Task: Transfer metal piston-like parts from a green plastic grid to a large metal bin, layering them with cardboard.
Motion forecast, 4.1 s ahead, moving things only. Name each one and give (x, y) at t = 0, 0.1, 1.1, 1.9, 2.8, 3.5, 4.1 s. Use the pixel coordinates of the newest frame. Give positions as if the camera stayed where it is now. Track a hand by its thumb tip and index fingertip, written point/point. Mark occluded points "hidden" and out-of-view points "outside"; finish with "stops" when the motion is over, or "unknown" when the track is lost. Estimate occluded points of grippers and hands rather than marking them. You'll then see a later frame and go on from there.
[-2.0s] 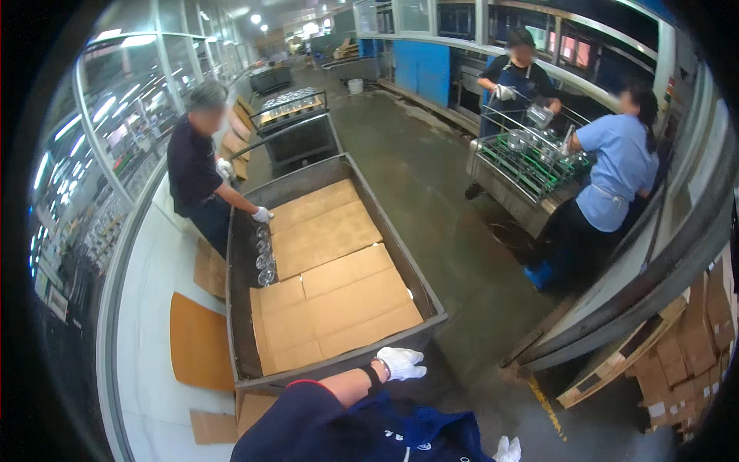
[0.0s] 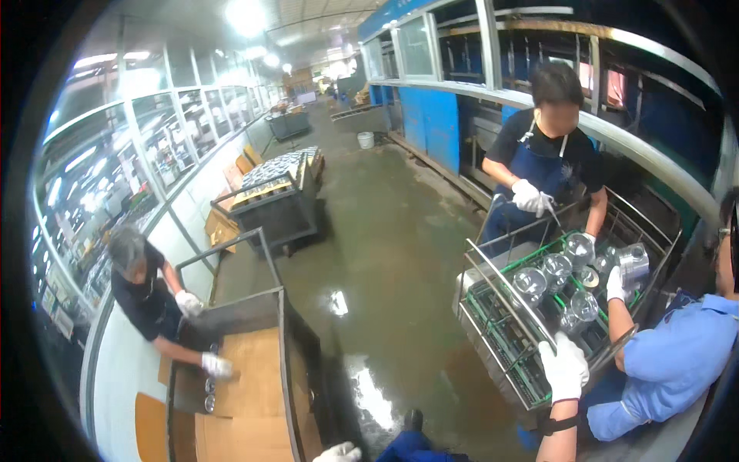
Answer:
shiny metal piston: (529, 285) (529, 285) (501, 293) (545, 316) (488, 195) (400, 316) (339, 335)
shiny metal piston: (555, 271) (555, 271) (555, 271) (566, 255) (509, 145) (377, 236) (346, 291)
shiny metal piston: (580, 311) (580, 311) (561, 306) (574, 332) (556, 312) (540, 331) (613, 262)
shiny metal piston: (578, 249) (578, 249) (578, 249) (578, 249) (578, 249) (522, 262) (612, 185)
left hand: (358, 454)/(355, 453) (372, 406)/(362, 395) (513, 301)/(508, 289) (545, 304)/(544, 300) (484, 168)/(477, 156) (377, 292)/(376, 283) (375, 319)/(384, 318)
right hand: (548, 342)/(563, 335) (547, 343)/(556, 347) (583, 299)/(586, 307) (584, 318)/(584, 324) (550, 296)/(542, 276) (530, 320)/(530, 319) (621, 217)/(623, 204)

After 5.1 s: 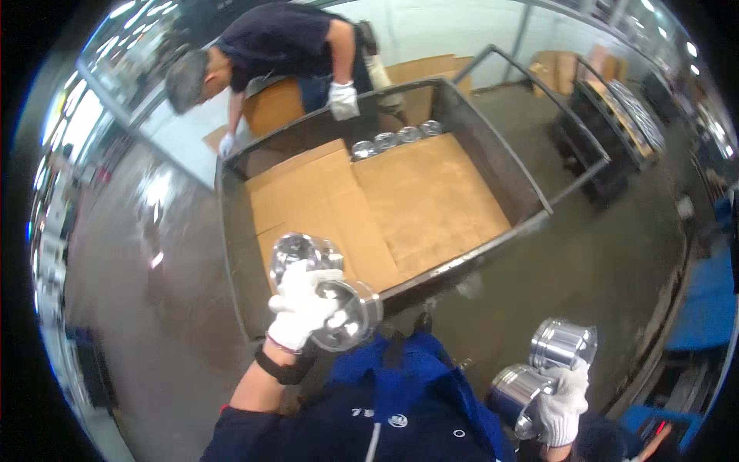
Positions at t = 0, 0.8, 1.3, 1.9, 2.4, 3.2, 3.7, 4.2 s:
shiny metal piston: (345, 315) (275, 330) (316, 333) (293, 318) stops
shiny metal piston: (305, 260) (253, 292) (299, 303) (282, 290) stops
shiny metal piston: (523, 400) (377, 297) (359, 291) (305, 269) (290, 267) (271, 262) stops
shiny metal piston: (563, 346) (361, 222) (340, 230) (284, 221) (275, 229) (263, 235) stops
left hand: (328, 301)/(331, 278) (272, 316)/(273, 307) (311, 315)/(306, 311) (279, 292)/(270, 276) (270, 303)/(245, 287) (268, 298)/(245, 285) (354, 331)/(341, 291) (520, 454)/(552, 423)
right hand: (543, 385)/(547, 375) (396, 279)/(386, 265) (376, 280)/(367, 269) (309, 260)/(304, 254) (284, 249)/(287, 248) (293, 305)/(291, 291) (454, 369)/(467, 356) outside

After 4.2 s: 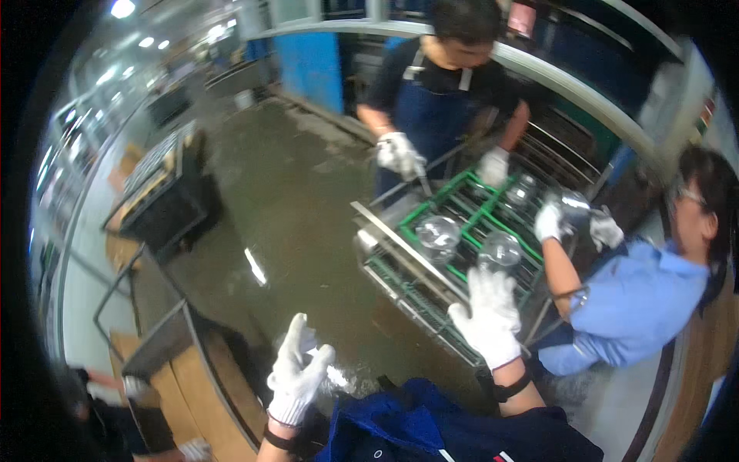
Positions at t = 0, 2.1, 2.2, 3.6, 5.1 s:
shiny metal piston: (436, 238) (297, 295) (285, 310) outside outside
shiny metal piston: (499, 253) (442, 331) (433, 330) (238, 460) outside
left hand: (330, 351)/(303, 320) (311, 311)/(320, 273) (304, 326)/(309, 287) outside outside
right hand: (458, 306)/(472, 278) (470, 334)/(462, 306) (459, 333)/(449, 307) (250, 457)/(243, 452) outside

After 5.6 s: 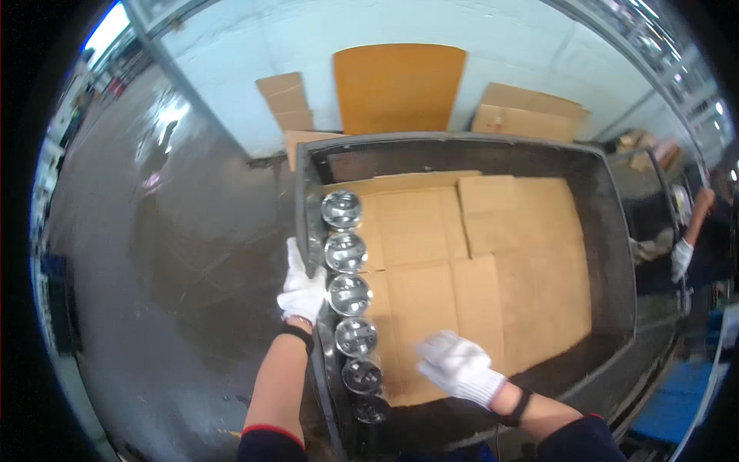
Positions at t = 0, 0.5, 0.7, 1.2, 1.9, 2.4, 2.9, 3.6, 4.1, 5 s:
left hand: (319, 270)/(287, 239) (286, 413)/(284, 401) (315, 457)/(307, 452) outside outside outside outside outside outside outside
right hand: (424, 362)/(424, 348) outside/(557, 461) outside outside outside outside outside outside outside outside

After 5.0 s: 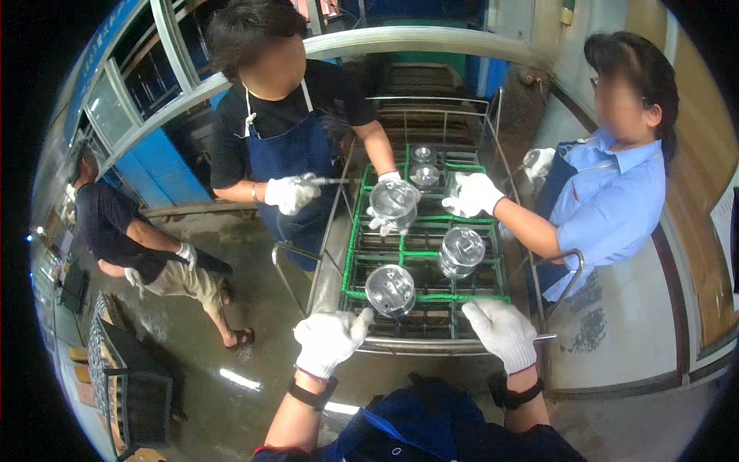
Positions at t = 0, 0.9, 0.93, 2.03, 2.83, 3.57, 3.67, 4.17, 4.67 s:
shiny metal piston: (390, 290) (390, 290) (390, 290) (392, 299) (372, 283) (214, 374) (243, 403) (273, 426) outside
shiny metal piston: (393, 203) (393, 203) (393, 203) (393, 203) (413, 211) (194, 286) (203, 334) (227, 405) outside
shiny metal piston: (461, 251) (462, 255) (461, 255) (449, 251) (441, 252) (432, 260) (434, 258) (525, 303) (431, 368)
shiny metal piston: (464, 193) (464, 193) (464, 193) (462, 193) (463, 196) (460, 215) (466, 216) (539, 219) (335, 382)
left hand: (368, 312)/(351, 332) (367, 317)/(350, 339) (367, 318)/(350, 341) (408, 294)/(409, 291) (375, 268)/(387, 266) (302, 320)/(317, 300) (292, 353)/(304, 334) (260, 410)/(263, 394) outside/(305, 458)
right hand: (473, 304)/(475, 309) (466, 244)/(473, 239) (467, 245)/(474, 240) (453, 233)/(450, 227) (448, 232)/(447, 226) (439, 237)/(440, 237) (437, 240)/(438, 238) (559, 261)/(559, 223) outside/(282, 431)

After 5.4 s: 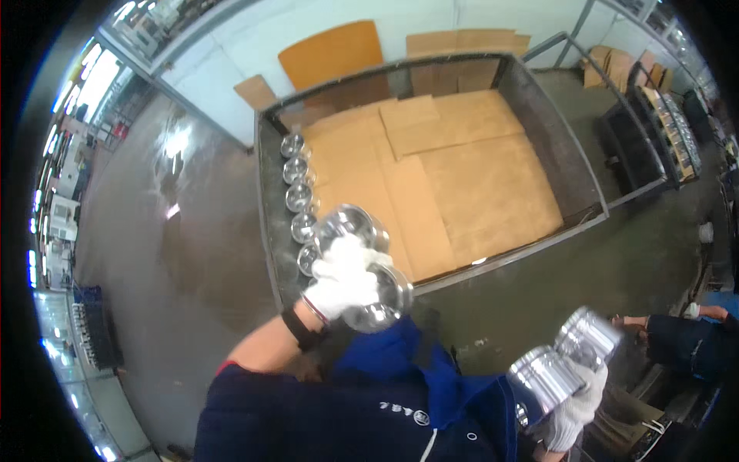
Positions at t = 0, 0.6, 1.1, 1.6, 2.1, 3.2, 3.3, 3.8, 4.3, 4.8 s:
shiny metal piston: (376, 297) (380, 334) (398, 352) (374, 342) (374, 342) hidden hidden hidden hidden hidden
shiny metal piston: (350, 234) (368, 291) (384, 305) (361, 299) (361, 299) hidden hidden hidden hidden hidden
shiny metal piston: (545, 382) (540, 379) (486, 349) (371, 257) (359, 253) hidden hidden hidden hidden hidden
shiny metal piston: (588, 338) (576, 294) (497, 235) (361, 199) (349, 211) hidden hidden hidden hidden hidden
left hand: (374, 283)/(387, 268) (383, 321)/(389, 317) (398, 339)/(400, 321) (290, 291)/(275, 257) (288, 295)/(273, 260) (583, 433)/(608, 390) (594, 452)/(623, 420) unknown
right hand: (552, 378)/(568, 363) (559, 350)/(567, 329) (501, 308)/(497, 265) (364, 229)/(362, 219) (355, 282)/(350, 256) unknown

